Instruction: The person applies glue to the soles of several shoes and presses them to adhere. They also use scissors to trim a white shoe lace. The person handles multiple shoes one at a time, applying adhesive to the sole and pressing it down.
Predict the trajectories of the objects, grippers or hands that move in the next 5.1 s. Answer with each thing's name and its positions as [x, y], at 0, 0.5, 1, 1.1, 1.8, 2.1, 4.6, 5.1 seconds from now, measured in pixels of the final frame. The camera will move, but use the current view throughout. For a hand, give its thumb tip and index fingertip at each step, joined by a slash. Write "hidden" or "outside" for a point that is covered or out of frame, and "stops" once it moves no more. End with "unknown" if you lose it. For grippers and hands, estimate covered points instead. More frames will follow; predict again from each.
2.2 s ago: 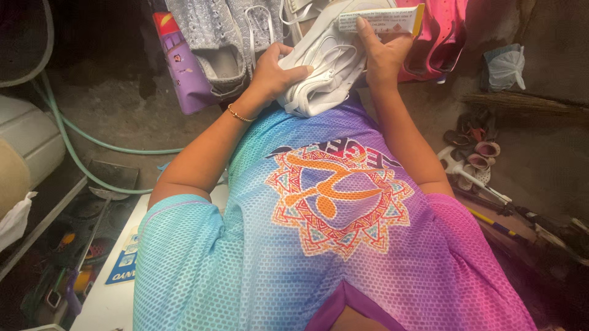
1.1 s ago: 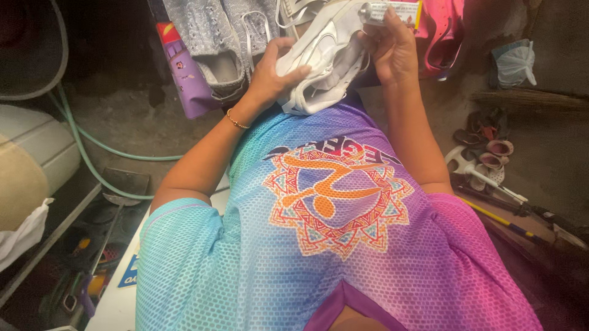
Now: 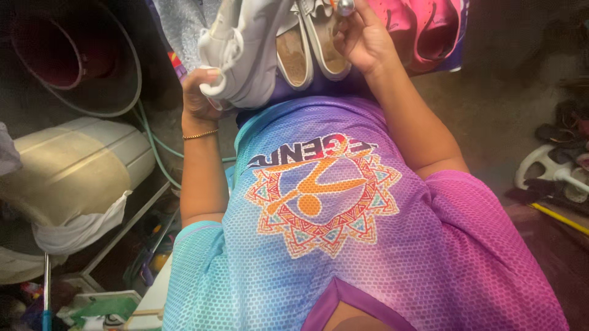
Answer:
white sneaker: [244, 51] [245, 55] [245, 59] [250, 58] [269, 59] [283, 52] [226, 63] [254, 61]
glue tube: [344, 6] [345, 11] [329, 11] [324, 13] [325, 15] [335, 8] hidden [253, 45]
left hand: [210, 72]/[226, 64] [236, 79]/[200, 26] [258, 81]/[207, 38] [266, 85]/[213, 39] [300, 107]/[244, 39] [265, 138]/[273, 88] [185, 63]/[200, 41] [221, 66]/[210, 41]
right hand: [360, 0]/[349, 10] [359, 12]/[346, 19] [284, 31]/[272, 23] [275, 29]/[264, 33] [304, 14]/[263, 20] [318, 3]/outside unknown

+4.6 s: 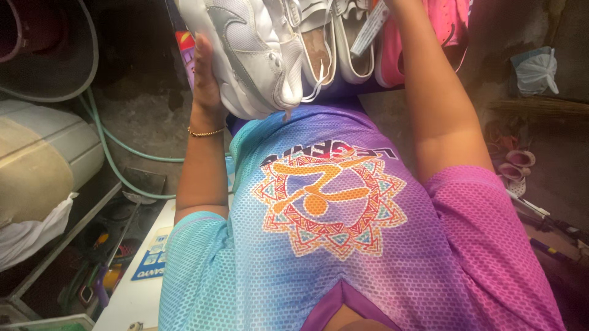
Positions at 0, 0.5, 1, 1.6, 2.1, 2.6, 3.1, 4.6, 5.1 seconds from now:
white sneaker: [247, 53] [270, 53] [270, 48] [305, 48] [290, 53] [287, 51] [278, 46] [280, 50] [252, 55]
orange-handled scissors: hidden hidden [442, 81] [372, 83] [325, 68] [319, 85] [325, 101] [317, 99] [343, 108]
left hand: [203, 48]/[219, 26] [233, 55]/[224, 26] [230, 31]/outside [257, 22]/outside [242, 24]/outside [249, 36]/[236, 7] [242, 35]/[219, 6] [242, 40]/[224, 16] [185, 18]/[231, 2]

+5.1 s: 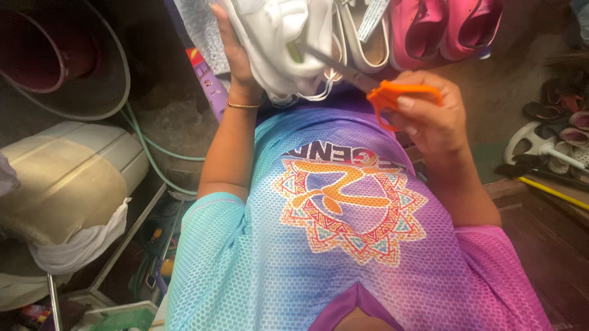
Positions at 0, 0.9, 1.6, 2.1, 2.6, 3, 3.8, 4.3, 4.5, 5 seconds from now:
white sneaker: [281, 44] [249, 55] [257, 53] [271, 34] [253, 42] [257, 52] [323, 27] [321, 36] [312, 40] [303, 37]
orange-handled scissors: [377, 91] [392, 56] [388, 58] [364, 77] [377, 94] [364, 96] [404, 47] [409, 54] [399, 52] [368, 70]
left hand: [215, 14]/outside [236, 32]/[277, 4] [222, 22]/[268, 1] [207, 3]/outside [210, 8]/outside [235, 12]/outside [279, 3]/outside [326, 30]/outside [308, 32]/outside [296, 32]/outside
right hand: [406, 99]/[396, 86] [406, 72]/[399, 60] [400, 79]/[395, 56] [388, 92]/[388, 69] [395, 97]/[395, 82] [383, 92]/[388, 74] [411, 56]/[408, 48] [396, 67]/[396, 53] [378, 65]/[379, 52] [348, 94]/[348, 76]

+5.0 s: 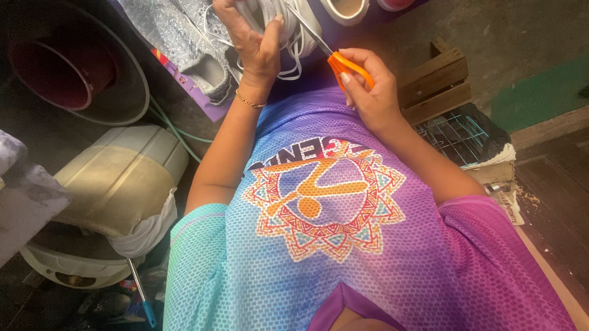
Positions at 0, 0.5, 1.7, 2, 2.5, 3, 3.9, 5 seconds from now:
white sneaker: [285, 23] [293, 24] [287, 1] [298, 2] [315, 4] [311, 9] outside hidden
orange-handled scissors: [335, 59] [308, 54] outside outside stops
left hand: [277, 19]/outside [282, 17]/outside [284, 11]/[273, 12] [298, 7]/[288, 8] [327, 15]/outside [325, 20]/[313, 3] [338, 13]/outside unknown
right hand: [342, 76]/[340, 55] [312, 99]/[313, 54] outside outside outside outside outside outside

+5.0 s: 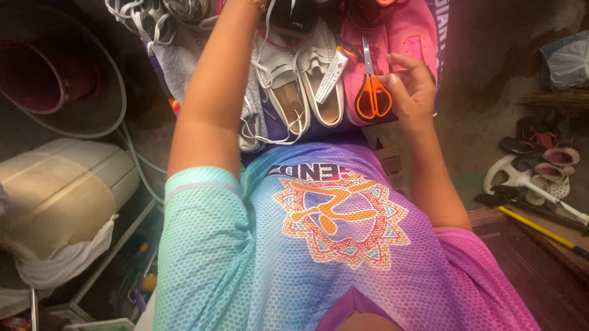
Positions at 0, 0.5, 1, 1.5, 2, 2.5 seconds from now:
black sneaker with gray sole: hidden hidden [237, 40] [252, 111] [251, 124] [245, 129]
right hand: [390, 78]/[392, 59] [359, 56]/[352, 42] [302, 35]/[298, 11] [265, 91]/[257, 57] [271, 107]/[263, 80] [268, 148]/[260, 87]

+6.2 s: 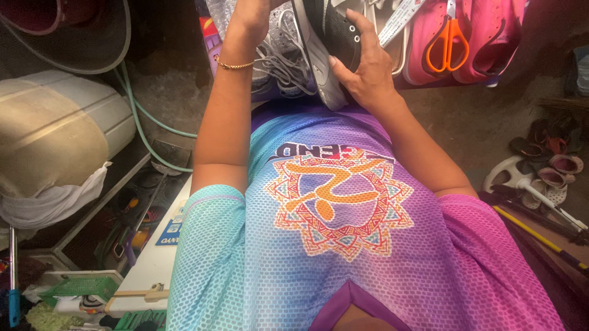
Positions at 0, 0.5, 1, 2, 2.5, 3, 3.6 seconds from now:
black sneaker with gray sole: [331, 48] [329, 53] [338, 55] [321, 62] [309, 65] [303, 69] [306, 75]
right hand: [333, 60]/[352, 13] [332, 60]/[352, 18] [346, 36]/[373, 7] [333, 75]/[350, 46] unknown

